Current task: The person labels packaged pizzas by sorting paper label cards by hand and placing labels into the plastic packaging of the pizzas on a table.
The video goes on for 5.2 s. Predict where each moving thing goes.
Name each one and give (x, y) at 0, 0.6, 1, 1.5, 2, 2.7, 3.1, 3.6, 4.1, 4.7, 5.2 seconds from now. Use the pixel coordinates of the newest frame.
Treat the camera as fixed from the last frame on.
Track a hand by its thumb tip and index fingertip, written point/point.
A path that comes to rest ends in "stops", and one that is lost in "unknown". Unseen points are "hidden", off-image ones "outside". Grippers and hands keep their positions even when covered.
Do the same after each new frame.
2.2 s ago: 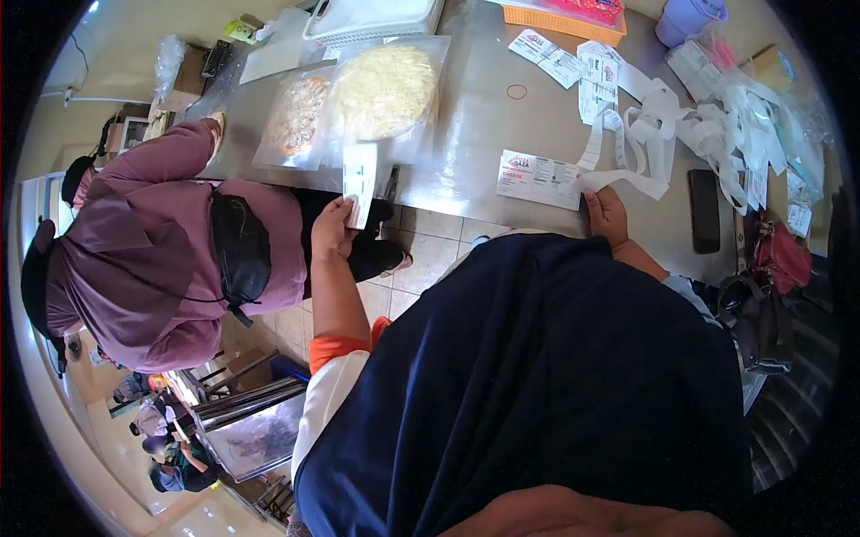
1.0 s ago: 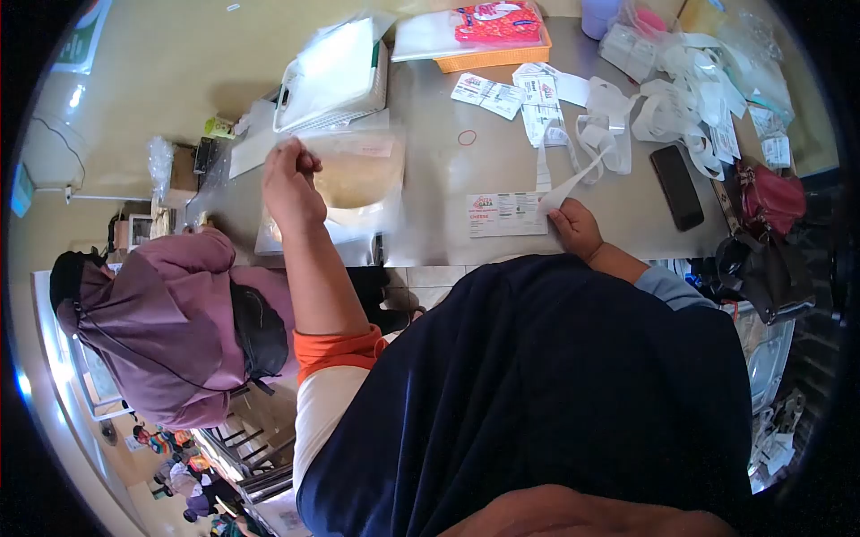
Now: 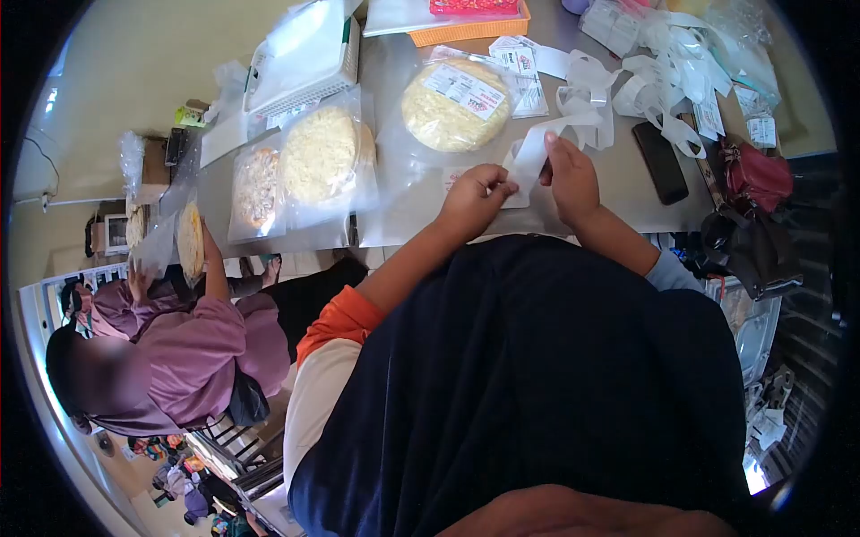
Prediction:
printed paper label card: (486, 188) (486, 188) (486, 188) (486, 188) (486, 188) (486, 188) (486, 188) (486, 188) (486, 188) (485, 200) (365, 242)
long white sticker strip: (540, 137) (546, 147) (547, 150) (554, 145) (597, 103) (547, 114) stops
left hand: (511, 188)/(507, 183) (508, 192)/(503, 181) (505, 190)/(501, 174) (501, 197)/(499, 188) (462, 188)/(460, 191) (482, 207)/(475, 207) (491, 207)/(479, 206) (466, 203)/(445, 185) (466, 209)/(444, 175) (450, 198)/(446, 195) (339, 258)/(344, 255)
right hand: (548, 138)/(539, 163) (522, 167)/(525, 183) (534, 159)/(537, 179) (523, 170)/(525, 191) (564, 127)/(560, 123) (508, 216)/(508, 157) (509, 216)/(509, 161) (511, 217)/(507, 165) stops

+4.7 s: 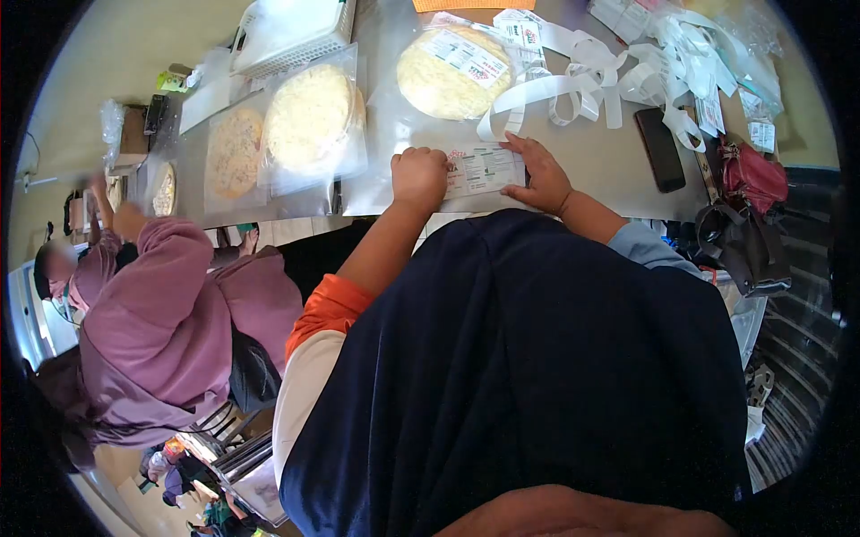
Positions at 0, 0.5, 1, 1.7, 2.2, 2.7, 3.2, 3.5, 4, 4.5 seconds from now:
cheese pizza in clear bag: (310, 118) (310, 118) (310, 118) (310, 118) (307, 116) (393, 56) (454, 67) stops
printed paper label card: (481, 170) (349, 210) (294, 209) (299, 115) (307, 105) (425, 51) (465, 55) stops
long white sticker strip: (544, 89) (544, 89) (544, 89) (544, 89) (544, 89) (544, 89) (544, 89) (552, 93) (544, 110) (538, 113)
left hand: (445, 167)/(440, 163) (323, 227)/(327, 223) (296, 233)/(296, 232) (294, 136)/(302, 144) (249, 122)/(255, 125) (291, 12)/(305, 11) (426, 113)/(406, 106) (485, 154)/(482, 142) (518, 154)/(503, 127) (516, 156)/(512, 141)
right hand: (509, 190)/(509, 135) (505, 188)/(505, 138) (506, 187)/(504, 140) (507, 190)/(504, 141) (506, 187)/(507, 143) (510, 179)/(509, 144) (512, 164)/(508, 147) (534, 119)/(537, 110) (536, 117)/(532, 118) (530, 125)/(526, 128)

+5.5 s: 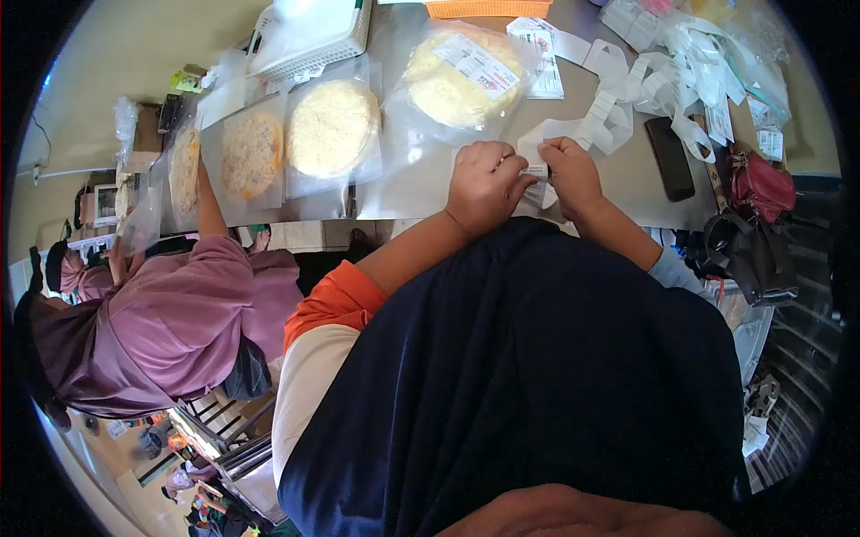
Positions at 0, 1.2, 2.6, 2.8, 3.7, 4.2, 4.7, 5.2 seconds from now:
printed paper label card: (496, 172) (496, 172) (496, 172) (496, 172) (479, 188) (467, 142) (369, 175) (323, 195)
printed paper label card: hidden hidden hidden hidden hidden (485, 170) (482, 182) (475, 187)
long white sticker strip: (554, 132) (556, 132) (591, 125) stops
left hand: (526, 181)/(524, 162) (525, 182)/(525, 171) (484, 180)/(457, 166) (473, 182)/(454, 170) (436, 178)/(442, 184) (449, 177)/(456, 184) (370, 200)/(375, 196) (335, 211)/(340, 213)
right hand: (543, 145)/(539, 149) (542, 148)/(539, 154) (531, 192)/(527, 187) (520, 192)/(516, 174) (513, 190)/(515, 186) (507, 162)/(505, 143) (504, 169)/(498, 165) (496, 172)/(489, 169)

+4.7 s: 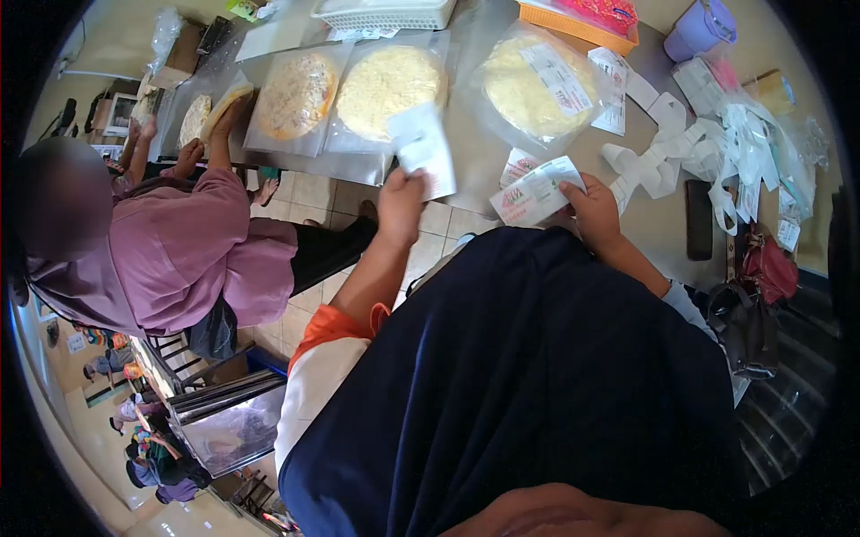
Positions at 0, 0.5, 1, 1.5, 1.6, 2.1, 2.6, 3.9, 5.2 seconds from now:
cheese pizza in clear bag: (390, 93) (390, 93) (390, 93) (390, 93) (390, 93) (390, 93) (390, 93) (452, 48) (537, 79)
printed paper label card: (422, 150) (364, 157) (362, 179) (369, 136) (364, 138) (373, 170) (377, 171) hidden (577, 55)
printed paper label card: (537, 191) (532, 193) (548, 191) (540, 194) (539, 193) (544, 194) (546, 195) (597, 201) (567, 182)
long white sticker strip: (645, 169) (645, 169) (645, 169) (645, 169) (645, 169) (645, 169) (645, 169) (645, 169) (713, 241)
left hand: (420, 176)/(426, 173) (375, 176)/(379, 180) (374, 192)/(381, 199) (379, 155)/(384, 161) (377, 160)/(382, 164) (382, 192)/(388, 193) (386, 191)/(391, 194) outside (546, 173)/(538, 156)
right hand: (564, 186)/(556, 180) (556, 185)/(549, 181) (573, 187)/(566, 182) (565, 190)/(558, 183) (567, 190)/(561, 183) (570, 191)/(563, 185) (573, 191)/(566, 186) (624, 211)/(622, 203) (704, 267)/(716, 270)

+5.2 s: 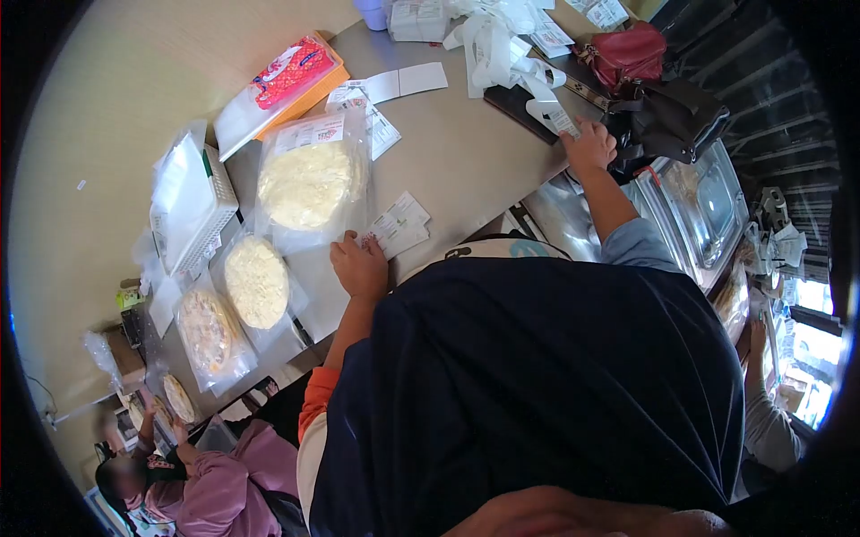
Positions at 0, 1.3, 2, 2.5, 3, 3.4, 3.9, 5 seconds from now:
printed paper label card: (395, 222) (395, 222) (395, 222) (395, 222) (395, 222) (395, 222) (384, 229) (280, 345)
long white sticker strip: (548, 110) (400, 142) (405, 149) (422, 143) stops
left hand: (371, 238)/(355, 234) (402, 191)/(402, 190) (407, 215)/(395, 208) (378, 229)/(379, 232) (393, 237)/(389, 244) (388, 240)/(373, 245) (367, 258)/(357, 249) (281, 353)/(279, 348)
right hand: (566, 135)/(580, 122) (411, 167)/(422, 187) (411, 195)/(415, 206) (423, 127)/(432, 145) (419, 224)/(411, 219) (420, 224)/(412, 219) (408, 218)/(393, 194) (392, 264)/(372, 223)

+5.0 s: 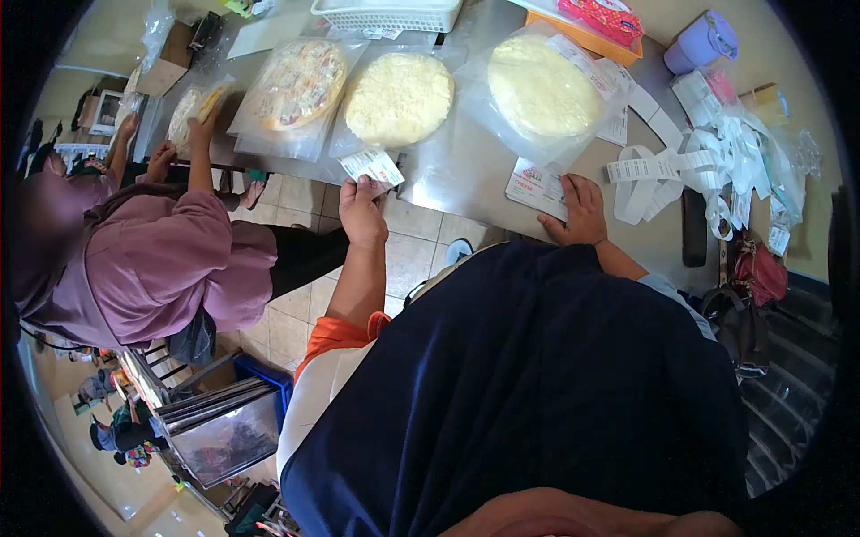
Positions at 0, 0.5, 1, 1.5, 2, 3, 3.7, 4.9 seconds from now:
cheese pizza in clear bag: (399, 99) (399, 99) (399, 99) (400, 97) (418, 118) (588, 76) (566, 71) (549, 90)
printed paper label card: (372, 169) (378, 177) (379, 116) (384, 129) (434, 115) (564, 93) (562, 77) (547, 112)
left hand: (362, 176)/(364, 170) (374, 187)/(376, 182) (377, 130)/(384, 127) (345, 149)/(344, 162) (338, 94)/(342, 102) (479, 111)/(474, 101) (559, 120)/(577, 100) (520, 52)/(531, 67)
right hand: (544, 217)/(564, 175) (545, 218)/(566, 175) (546, 218)/(566, 177) (550, 216)/(571, 174) (553, 219)/(575, 177) (603, 154)/(621, 133) (570, 160)/(571, 150) (604, 94)/(582, 94)

